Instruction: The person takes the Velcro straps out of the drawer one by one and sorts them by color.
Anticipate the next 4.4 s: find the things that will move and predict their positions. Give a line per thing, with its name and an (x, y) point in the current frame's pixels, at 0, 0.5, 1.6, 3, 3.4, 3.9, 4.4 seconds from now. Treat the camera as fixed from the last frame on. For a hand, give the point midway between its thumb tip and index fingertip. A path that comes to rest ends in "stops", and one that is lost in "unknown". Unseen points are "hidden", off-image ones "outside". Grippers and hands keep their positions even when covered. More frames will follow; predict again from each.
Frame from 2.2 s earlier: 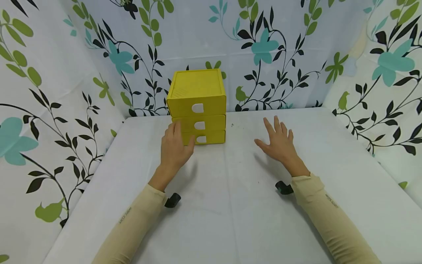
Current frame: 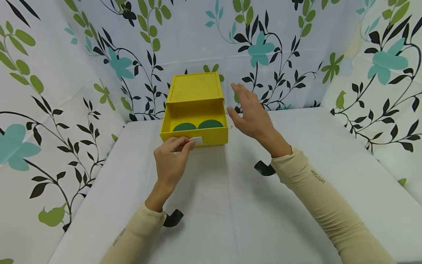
yellow plastic drawer with white tab: (194, 131) (195, 139) stops
green Velcro strap roll: (210, 125) (210, 125) (210, 135) (231, 102) (239, 101) (241, 109) (243, 118)
left hand: (189, 142) (191, 153) (191, 157) stops
right hand: (225, 98) (210, 120) (207, 139) (227, 105) (234, 103) (237, 110) (240, 119)

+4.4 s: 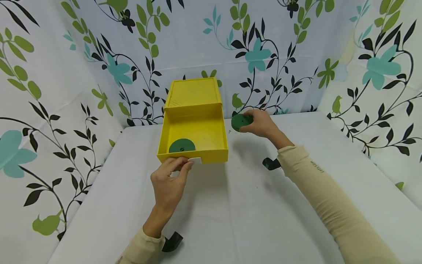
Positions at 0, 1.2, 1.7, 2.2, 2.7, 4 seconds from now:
green Velcro strap roll: (241, 122) (238, 141) (239, 142) stops
right hand: (238, 123) (235, 140) (235, 138) (226, 106) (204, 122) (184, 148)

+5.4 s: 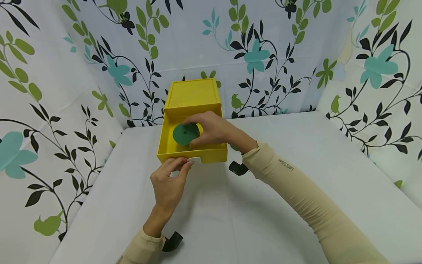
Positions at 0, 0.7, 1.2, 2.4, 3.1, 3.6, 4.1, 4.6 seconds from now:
green Velcro strap roll: (186, 133) (195, 125) (200, 120) (221, 111) (239, 109) (247, 115) (254, 120) (256, 127)
right hand: (183, 136) (191, 128) (198, 122) (219, 114) (236, 111) (245, 115) (252, 121) (254, 126)

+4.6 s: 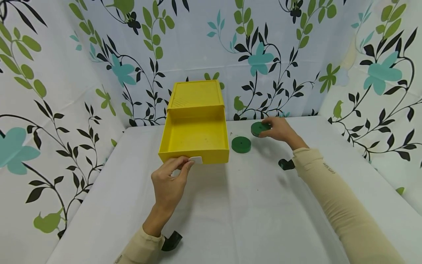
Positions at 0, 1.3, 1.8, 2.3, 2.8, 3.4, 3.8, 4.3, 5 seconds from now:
yellow plastic drawer with white tab: (194, 145) (194, 144) (196, 139) (197, 133) (196, 128) (197, 120) (197, 116) stops
green Velcro strap roll: (260, 129) (261, 142) (260, 141) (266, 141) stops
left hand: (188, 161) (188, 158) (189, 152) (191, 142) (190, 136) (191, 126) (191, 125) (192, 128) (192, 136)
right hand: (257, 129) (260, 141) (258, 137) (252, 131) (241, 127) (230, 135) (224, 139) stops

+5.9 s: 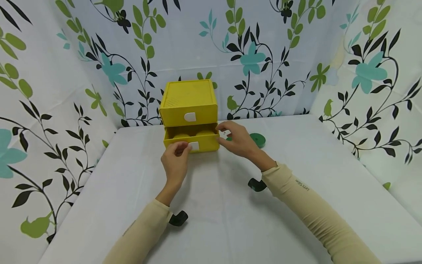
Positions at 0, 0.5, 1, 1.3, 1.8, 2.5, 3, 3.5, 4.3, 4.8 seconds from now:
yellow plastic drawer with white tab: (192, 142) (193, 149) (195, 153) (195, 156) (195, 159) (193, 157) stops
yellow Velcro strap roll: (205, 133) (205, 133) (205, 133) (205, 133) (210, 152) (208, 144) (213, 132) (226, 128) (234, 136) (235, 144)
left hand: (186, 145) (186, 155) (187, 163) (186, 169) stops
right hand: (214, 134) (209, 133) (202, 144) (201, 155) (202, 155) (201, 144) (206, 132) (218, 129) (227, 136) (230, 145)

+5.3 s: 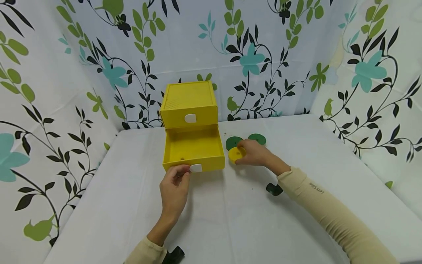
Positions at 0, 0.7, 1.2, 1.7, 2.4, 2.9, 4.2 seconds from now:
right hand: (232, 155) (233, 159) (231, 150) (216, 138) (199, 146) (188, 152) (178, 156)

